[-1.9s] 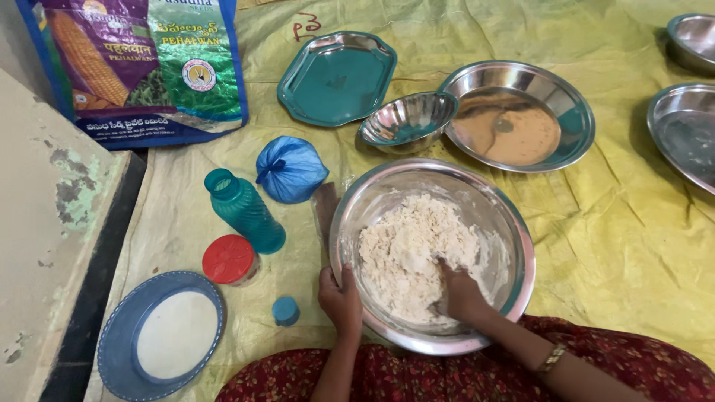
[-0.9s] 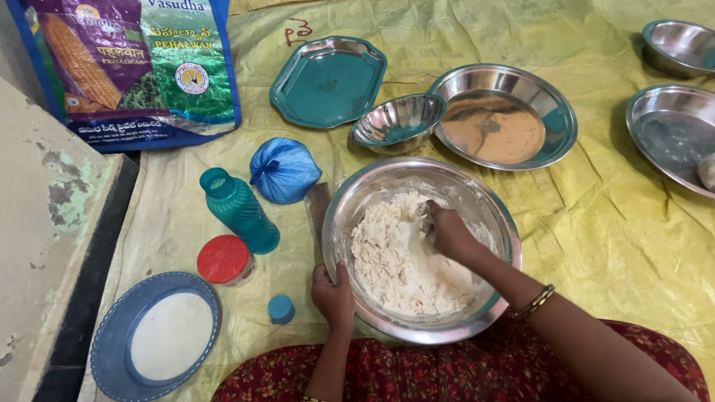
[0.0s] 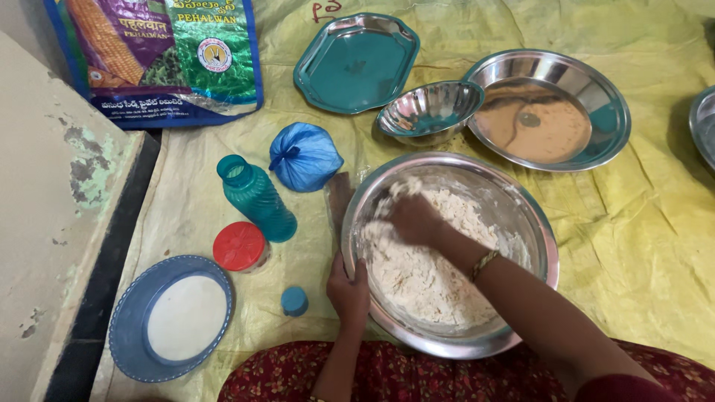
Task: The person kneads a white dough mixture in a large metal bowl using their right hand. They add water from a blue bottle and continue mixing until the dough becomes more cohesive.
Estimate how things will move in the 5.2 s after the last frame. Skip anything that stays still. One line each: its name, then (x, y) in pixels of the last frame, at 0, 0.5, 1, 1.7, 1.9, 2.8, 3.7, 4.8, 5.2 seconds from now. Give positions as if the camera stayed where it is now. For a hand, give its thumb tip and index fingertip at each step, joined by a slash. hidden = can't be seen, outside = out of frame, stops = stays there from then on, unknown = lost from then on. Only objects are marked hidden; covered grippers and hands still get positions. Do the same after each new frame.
white crumbly dough: (429, 259) (434, 255) (426, 250) (435, 236) (436, 235) (431, 237) (424, 243) (430, 244) (432, 248)
right hand: (387, 236)/(384, 220) (468, 265)/(480, 244) (426, 283)/(441, 241) (379, 242)/(372, 223) (411, 296)/(396, 288) (405, 271)/(398, 240) (470, 231)/(465, 204) (459, 229)/(457, 216) (413, 252)/(414, 224)

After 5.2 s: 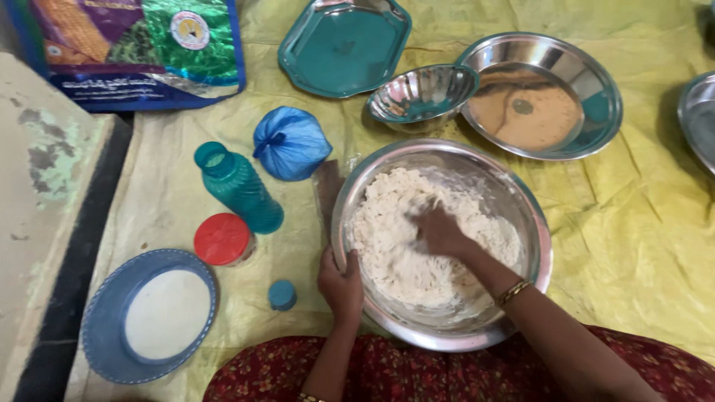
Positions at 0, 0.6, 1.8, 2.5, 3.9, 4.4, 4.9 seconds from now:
left hand: (354, 251)/(337, 242) (356, 252)/(342, 242) (356, 250)/(342, 243) (355, 250)/(343, 245) (355, 249)/(345, 245) (333, 249)/(345, 247) (354, 251)/(347, 247)
right hand: (406, 244)/(406, 215) (470, 248)/(462, 215) (477, 267)/(464, 256) (457, 256)/(441, 238) (434, 265)/(434, 253) (397, 280)/(389, 267) (387, 224)/(378, 202)

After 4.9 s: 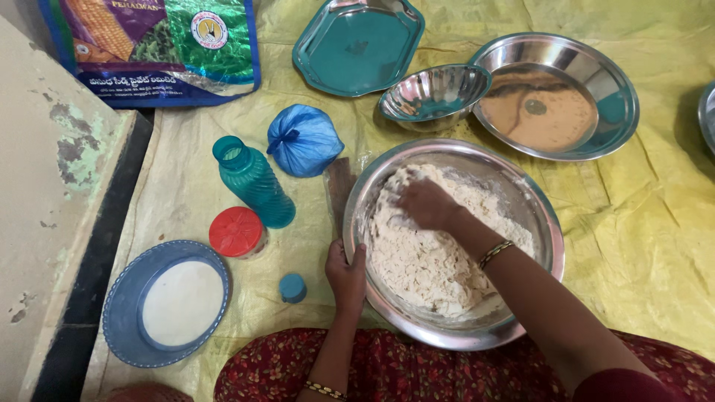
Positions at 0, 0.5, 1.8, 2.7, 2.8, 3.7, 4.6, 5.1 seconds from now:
white crumbly dough: (440, 243) (436, 242) (433, 241) (450, 244) (449, 247) (450, 241) (445, 251) (456, 246)
left hand: (362, 245)/(355, 240) (360, 244)/(353, 241) (364, 240)/(349, 233) (359, 235)/(345, 222) (360, 236)/(345, 223) (359, 237)/(341, 223) stops
right hand: (395, 219)/(387, 198) (472, 258)/(487, 226) (473, 205)/(479, 191) (423, 310)/(417, 288) (443, 304)/(435, 279) (378, 276)/(375, 249) (393, 224)/(403, 191) (435, 311)/(422, 284)

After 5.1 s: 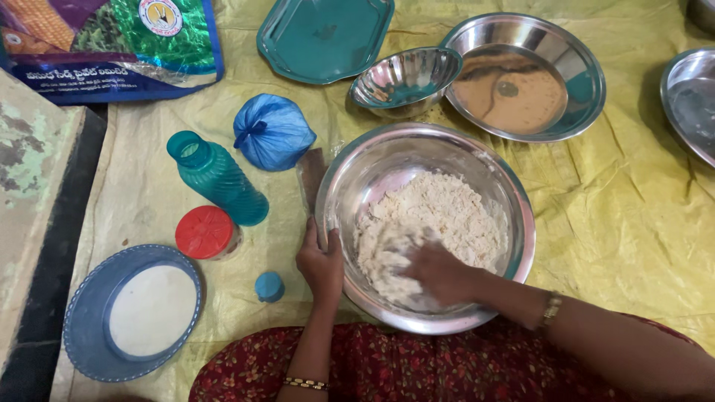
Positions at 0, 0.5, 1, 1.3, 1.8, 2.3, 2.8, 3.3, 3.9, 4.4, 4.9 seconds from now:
white crumbly dough: (429, 231) (419, 241) (415, 238) (419, 235) (416, 237) (414, 239) (410, 234) (404, 233) stops
left hand: (334, 231)/(311, 218) (337, 234)/(312, 218) (338, 233)/(314, 218) (338, 232)/(316, 214) (339, 232)/(315, 215) (341, 234)/(330, 230) (340, 234)/(329, 231) (337, 235)/(328, 232) (336, 232)/(325, 229) (338, 235)/(312, 220) (336, 234)/(311, 220)
right hand: (411, 296)/(397, 270) (415, 255)/(414, 224) (400, 205)/(396, 185) (416, 256)/(406, 222) (438, 225)/(438, 216) (388, 204)/(396, 173) (459, 283)/(465, 244) (416, 230)/(440, 193) (404, 232)/(403, 233) (449, 277)/(425, 274) (396, 195)/(399, 174)

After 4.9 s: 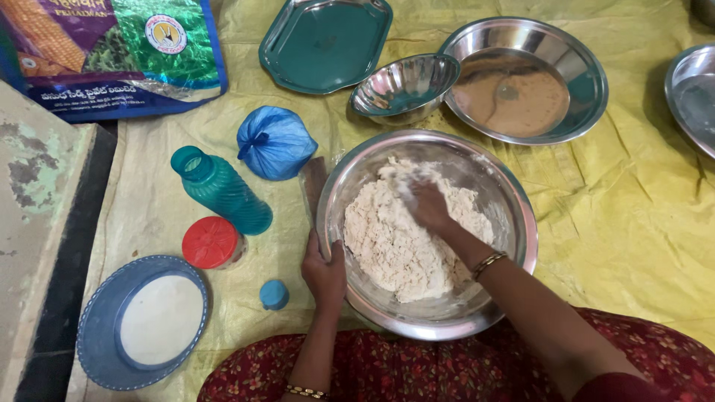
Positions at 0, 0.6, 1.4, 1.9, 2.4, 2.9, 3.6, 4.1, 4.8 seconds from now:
white crumbly dough: (411, 234) (412, 232) (416, 237) (419, 244) (432, 237) (429, 244) (435, 239) stops
right hand: (401, 200)/(403, 180) (459, 280)/(434, 265) (401, 275)/(391, 247) (439, 211)/(437, 185) (354, 272)/(348, 246) (448, 276)/(430, 247) (355, 257)/(357, 222) (445, 285)/(422, 274) (365, 231)/(368, 202)

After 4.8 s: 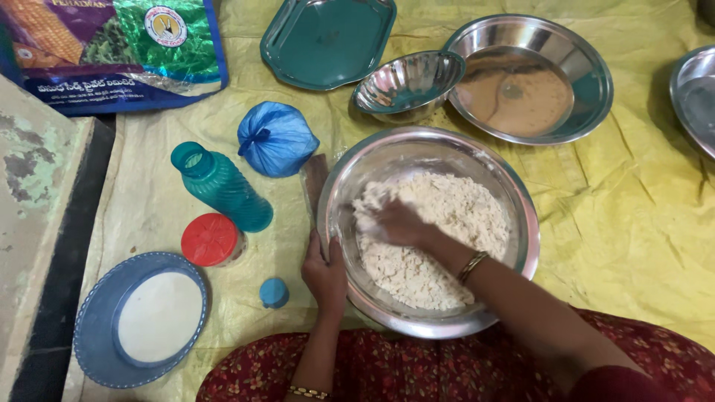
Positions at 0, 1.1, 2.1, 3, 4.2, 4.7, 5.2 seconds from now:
white crumbly dough: (431, 237) (431, 236) (429, 245) (434, 241) (424, 261) (420, 252) (418, 245)
left hand: (335, 239)/(316, 229) (334, 239)/(315, 226) (339, 241)/(317, 230) (341, 236)/(321, 226) (344, 241)/(336, 240) stops
right hand: (365, 229)/(368, 200) (355, 243)/(356, 215) (385, 243)/(368, 214) (412, 264)/(414, 252) (451, 265)/(455, 217) (411, 221)/(407, 190) (462, 269)/(481, 259)

